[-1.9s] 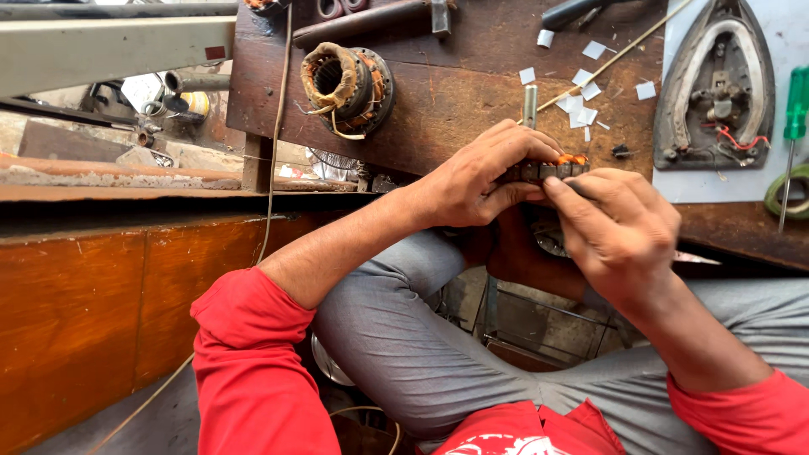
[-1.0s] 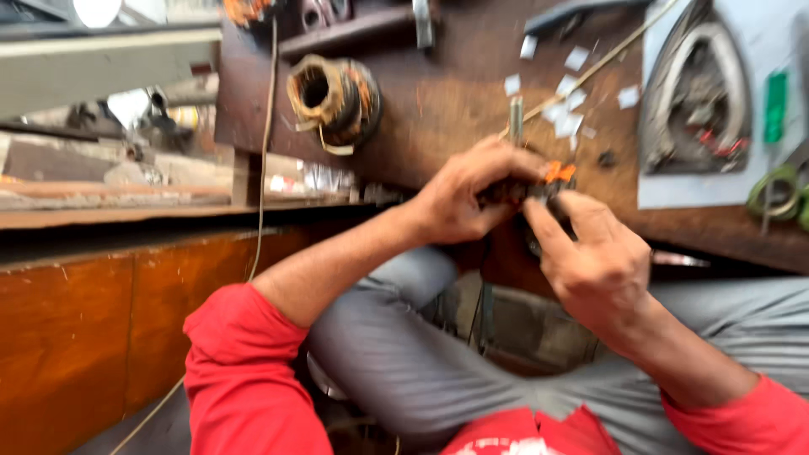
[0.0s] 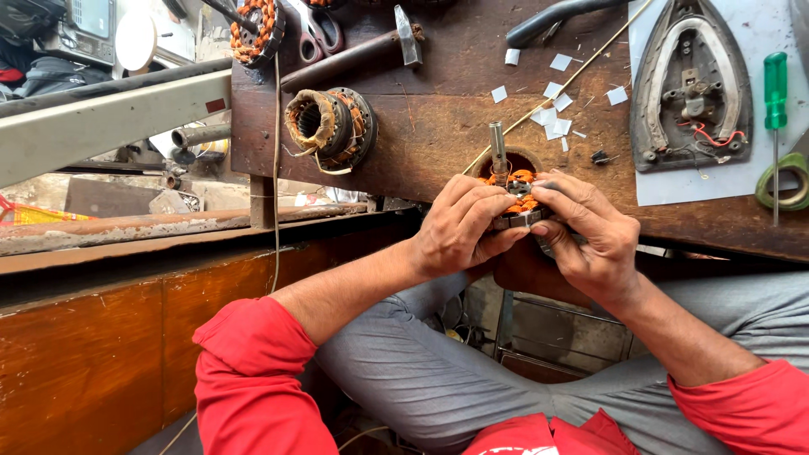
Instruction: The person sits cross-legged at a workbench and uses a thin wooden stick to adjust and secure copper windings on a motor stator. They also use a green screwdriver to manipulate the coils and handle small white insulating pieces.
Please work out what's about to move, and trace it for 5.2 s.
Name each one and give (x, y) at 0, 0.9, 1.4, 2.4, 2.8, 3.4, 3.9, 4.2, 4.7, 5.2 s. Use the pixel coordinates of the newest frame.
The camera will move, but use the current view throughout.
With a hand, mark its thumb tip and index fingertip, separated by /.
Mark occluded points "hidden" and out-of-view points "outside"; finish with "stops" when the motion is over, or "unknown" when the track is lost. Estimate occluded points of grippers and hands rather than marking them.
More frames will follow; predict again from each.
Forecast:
flat copper-wound fan stator with shaft: (516, 205) (506, 188) (509, 169) (500, 154) (495, 158) (550, 235) (511, 202) (505, 196) stops
small white insulating piece: hidden hidden hidden hidden hidden hidden (613, 175) (582, 192) (533, 219) (526, 212)
left hand: (523, 233)/(512, 198) (502, 203)/(496, 171) (511, 181)/(515, 148) (502, 160)/(485, 90) (490, 147)/(455, 82) (530, 245)/(507, 155) (503, 210)/(494, 186) (500, 215)/(506, 171) (506, 215)/(516, 185) (507, 212)/(517, 182)
right hand: (530, 221)/(538, 188) (527, 214)/(542, 178) (532, 208)/(531, 187) (524, 156)/(532, 154) (555, 179)/(558, 168) (565, 158)/(532, 155) (606, 175)/(619, 174) (543, 224)/(544, 224) (541, 214)/(542, 215) (540, 213)/(536, 210)

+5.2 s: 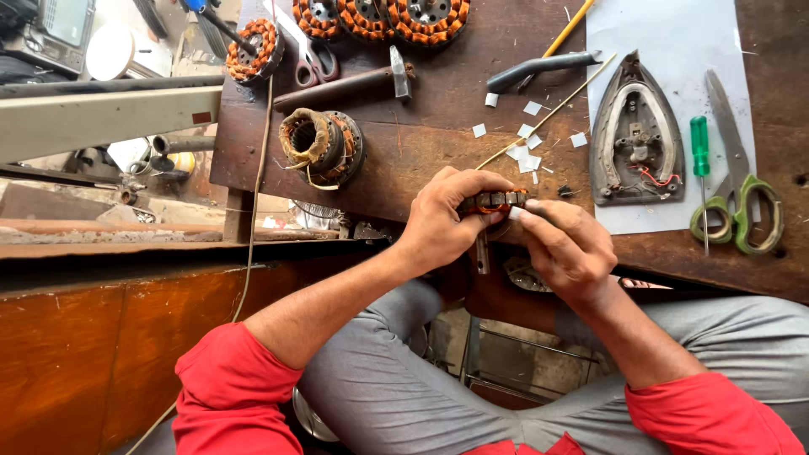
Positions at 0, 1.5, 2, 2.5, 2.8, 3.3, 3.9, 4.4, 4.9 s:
left hand: (497, 214)/(507, 186) (501, 238)/(504, 197) (507, 240)/(496, 207) (507, 251)/(504, 188) (494, 220)/(509, 189) (472, 218)/(476, 190) (478, 217)/(496, 189) (480, 214)/(493, 185) (498, 214)/(495, 186)
right hand: (527, 215)/(525, 209) (517, 218)/(531, 196) (514, 233)/(519, 198) (512, 221)/(518, 188) (511, 217)/(513, 188) (515, 220)/(506, 185) (507, 218)/(491, 186) (507, 224)/(503, 203) (541, 138)/(542, 125)

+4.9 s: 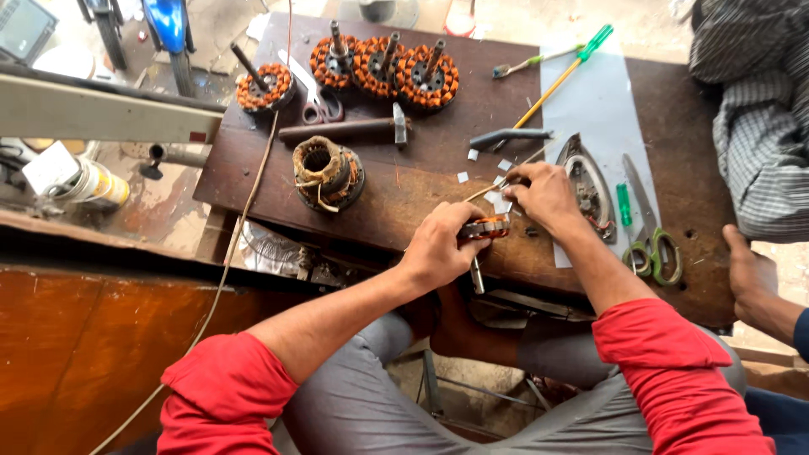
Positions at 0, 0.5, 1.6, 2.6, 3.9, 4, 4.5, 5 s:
small white insulating piece: (499, 181) (502, 228) (492, 233) hidden hidden hidden hidden hidden
left hand: (484, 239)/(482, 216) (483, 236)/(491, 212) (482, 239)/(485, 219) (496, 260)/(490, 233) (492, 239)/(492, 219) (492, 239)/(492, 218) (474, 238)/(476, 211) (488, 236)/(494, 198)
right hand: (510, 189)/(510, 180) (508, 241)/(513, 231) (498, 247)/(496, 231) (499, 258)/(500, 230) (492, 244)/(496, 219) (492, 242)/(496, 217) (500, 239)/(508, 209) (496, 238)/(501, 222)

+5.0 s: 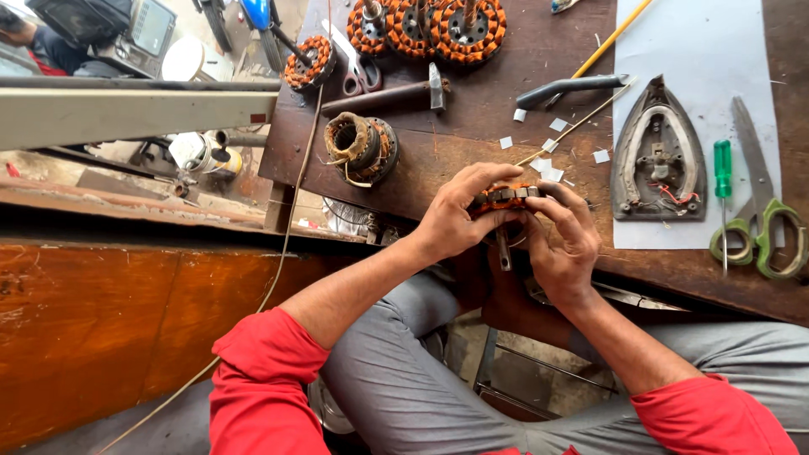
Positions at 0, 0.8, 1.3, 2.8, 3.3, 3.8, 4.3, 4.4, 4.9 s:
flat copper-wound fan stator with shaft: (508, 198) (490, 212) (506, 207) (503, 208) (502, 211) (510, 219) stops
left hand: (514, 215)/(519, 172) (491, 222)/(502, 199) (512, 220)/(510, 189) (509, 218)/(510, 196) (509, 226)/(516, 200) (522, 246)/(525, 205) (525, 245)/(518, 212) (528, 245)/(518, 216) (524, 252)/(527, 223)
right hand: (528, 215)/(531, 199) (515, 225)/(492, 211) (571, 170)/(572, 159) (530, 226)/(528, 214) (529, 228)/(523, 213) (540, 232)/(534, 196) (536, 241)/(531, 206) (536, 241)/(530, 208) (542, 245)/(528, 210)

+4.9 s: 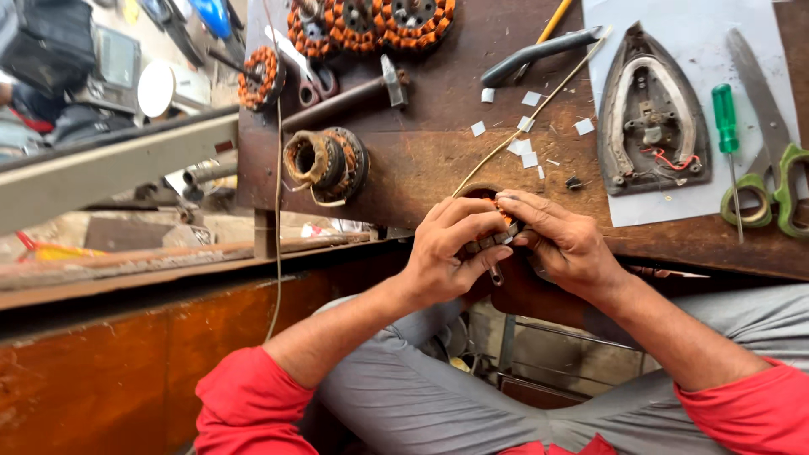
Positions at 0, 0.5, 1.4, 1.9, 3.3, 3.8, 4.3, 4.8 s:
flat copper-wound fan stator with shaft: (489, 226) (488, 224) (487, 226) (483, 229) (501, 195) (507, 196) (490, 207) (499, 206)
small white insulating piece: hidden hidden hidden hidden (520, 197) (542, 166) hidden hidden
left hand: (506, 256)/(502, 226) (509, 248)/(498, 223) (511, 255)/(499, 227) (508, 258)/(489, 220) (502, 195)/(516, 150) (524, 187)/(524, 177) (499, 183)/(498, 181) (507, 181)/(508, 175)
right hand: (528, 237)/(504, 205) (519, 236)/(503, 209) (523, 236)/(504, 206) (513, 238)/(502, 208) (520, 208)/(537, 205) (545, 187)/(541, 180) (525, 180)/(512, 168) (528, 175)/(515, 167)

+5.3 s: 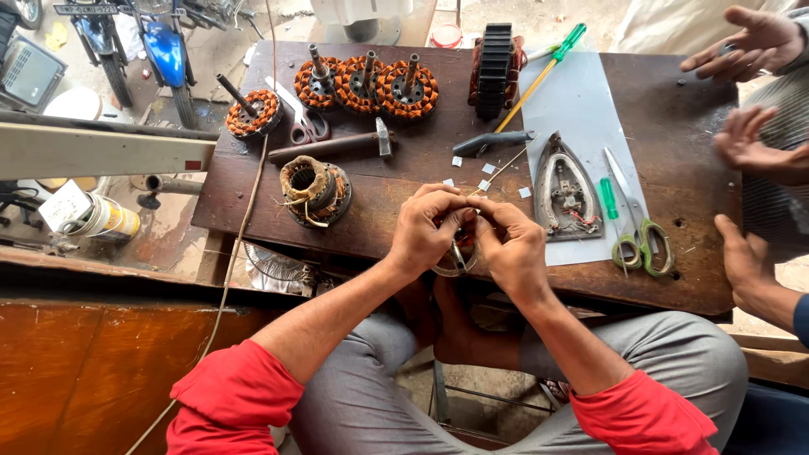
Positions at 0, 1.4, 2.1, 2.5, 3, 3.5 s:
flat copper-wound fan stator with shaft: (458, 234) (480, 253) (492, 248) (486, 240) (468, 242) (465, 245)
black ribbed stator with reddish windings: (496, 71) (496, 71) (522, 82) (510, 92) (495, 100) (495, 100)
left hand: (469, 216)/(466, 204) (476, 265)/(479, 235) (480, 259)/(484, 230) (483, 256)/(484, 222) (464, 253)/(464, 229) (462, 261)/(463, 231)
right hand: (478, 219)/(473, 200) (547, 114)/(544, 110) (507, 94)/(507, 88) (491, 115)/(487, 115) (560, 179)/(563, 171) (481, 265)/(481, 261)

